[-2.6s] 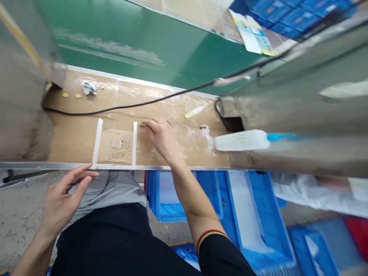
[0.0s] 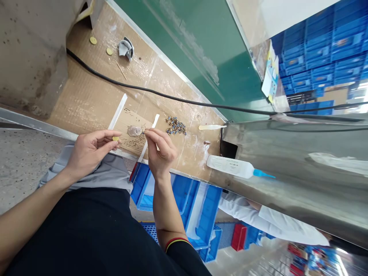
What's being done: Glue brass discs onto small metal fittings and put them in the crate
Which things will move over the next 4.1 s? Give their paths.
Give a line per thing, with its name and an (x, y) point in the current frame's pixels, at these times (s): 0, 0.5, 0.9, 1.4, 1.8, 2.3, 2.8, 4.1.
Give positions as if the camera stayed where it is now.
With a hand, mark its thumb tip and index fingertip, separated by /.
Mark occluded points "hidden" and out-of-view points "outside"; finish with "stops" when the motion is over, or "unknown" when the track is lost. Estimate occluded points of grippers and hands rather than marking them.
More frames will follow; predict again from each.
brass disc: (116, 139) (116, 139) (116, 139) (116, 139) (116, 139) (118, 142) (122, 146) (125, 149)
small metal fitting: (143, 133) (142, 132) (142, 132) (142, 131) (144, 131) (146, 130) (150, 140) (135, 151)
left hand: (122, 142)/(122, 134) (121, 142)/(122, 135) (120, 143)/(122, 135) (120, 143)/(122, 134) (120, 143)/(122, 134) (120, 141)/(121, 137) (124, 145)/(128, 140) (134, 153)/(131, 144)
right hand: (149, 136)/(142, 133) (148, 139)/(140, 133) (148, 138)/(140, 134) (149, 133)/(143, 131) (150, 132)/(144, 130) (153, 132)/(146, 129) (155, 143)/(153, 140) (140, 154)/(139, 152)

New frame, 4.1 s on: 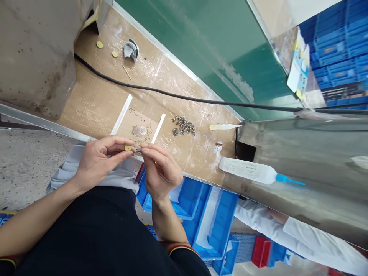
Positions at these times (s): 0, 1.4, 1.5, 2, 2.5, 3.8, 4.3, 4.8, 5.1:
brass disc: (129, 148) (132, 151) (132, 152) (132, 152) (132, 155) (171, 173) hidden hidden hidden
small metal fitting: (139, 150) (136, 152) (135, 152) (135, 152) (134, 155) (171, 173) hidden hidden hidden
left hand: (138, 152)/(135, 143) (133, 154)/(134, 148) (133, 155)/(135, 148) (132, 155)/(134, 150) (131, 157)/(136, 152) (171, 178)/(167, 157) (162, 177)/(158, 157) (158, 175)/(155, 156) (156, 175)/(151, 156)
right hand: (144, 153)/(142, 151) (142, 157)/(140, 153) (141, 157)/(140, 153) (141, 160)/(138, 155) (139, 163)/(134, 160) (172, 173)/(172, 169) (194, 172)/(195, 173) (189, 169)/(193, 171) (198, 172)/(197, 175)

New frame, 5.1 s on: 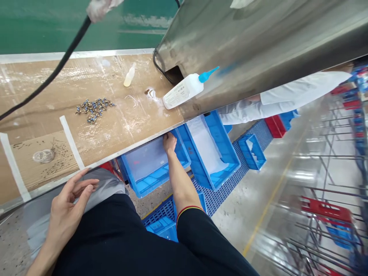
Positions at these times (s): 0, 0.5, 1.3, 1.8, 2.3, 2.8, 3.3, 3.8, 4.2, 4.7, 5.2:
small metal fitting: hidden hidden hidden hidden (89, 140) (80, 145) (41, 164) stops
left hand: (93, 186)/(86, 170) (68, 195)/(66, 178) unknown
right hand: (163, 131)/(166, 133) (107, 129)/(102, 129) (90, 133)/(91, 132) (92, 123)/(91, 121) (90, 142)/(91, 138) (82, 146)/(82, 145) (48, 163)/(41, 166) (48, 164)/(40, 167) (49, 161)/(40, 164) (47, 160)/(38, 163) (45, 159)/(36, 162)

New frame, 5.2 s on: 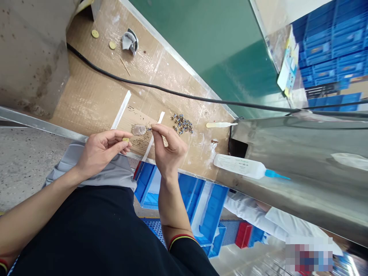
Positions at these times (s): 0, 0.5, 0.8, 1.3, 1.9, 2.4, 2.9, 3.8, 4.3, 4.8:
brass disc: (126, 140) (126, 139) (125, 139) (126, 140) (130, 147) (129, 149) (127, 151) (132, 155) (132, 157) (136, 159)
small metal fitting: (149, 129) (149, 128) (148, 126) (148, 125) (142, 147) (164, 142) (163, 145) (137, 157) stops
left hand: (131, 142)/(133, 136) (131, 142)/(132, 136) (131, 142)/(132, 136) (131, 142)/(133, 136) (135, 150)/(136, 143) (130, 154)/(129, 153) (138, 153)/(134, 148) (134, 161)/(142, 148) (133, 161)/(143, 149) (136, 162)/(143, 153)
right hand: (156, 131)/(149, 127) (156, 130)/(149, 126) (154, 128)/(148, 125) (154, 126)/(148, 123) (147, 152)/(147, 148) (164, 143)/(163, 139) (163, 145)/(161, 142) (143, 161)/(143, 158) (142, 163)/(138, 161) (144, 168)/(141, 165)

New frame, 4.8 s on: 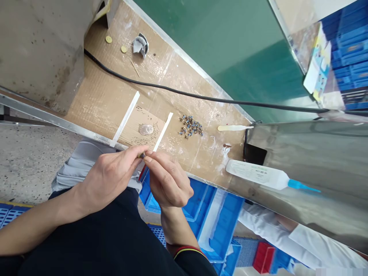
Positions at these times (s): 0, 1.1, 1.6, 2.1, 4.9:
brass disc: (142, 155) (162, 165) hidden hidden hidden
small metal fitting: (144, 155) (163, 168) hidden hidden hidden
left hand: (142, 159)/(149, 150) (164, 168)/(166, 148) (175, 188)/(174, 166) (170, 191)/(165, 173) outside
right hand: (149, 165)/(147, 160) (168, 164)/(167, 161) (199, 183)/(198, 179) (200, 176)/(199, 174) unknown

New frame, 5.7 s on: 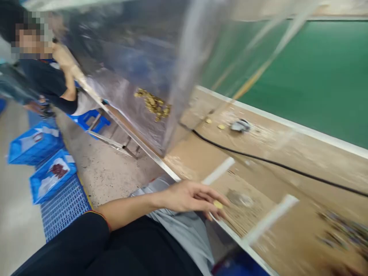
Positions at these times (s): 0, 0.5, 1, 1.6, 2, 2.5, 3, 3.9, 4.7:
brass disc: (218, 205) (219, 195) (218, 196) (218, 197) (218, 197) (219, 197) (219, 197) (227, 204) (230, 206)
small metal fitting: hidden (288, 217) (260, 199) (257, 198) (256, 200) (260, 200) (260, 195) (237, 207) (235, 209)
left hand: (220, 209)/(222, 205) (226, 201)/(224, 195) (221, 201)/(226, 196) (220, 201)/(227, 198) (220, 202)/(227, 198) (222, 202)/(227, 198) (221, 201)/(228, 197) (235, 211)/(236, 203) (227, 208)/(240, 206)

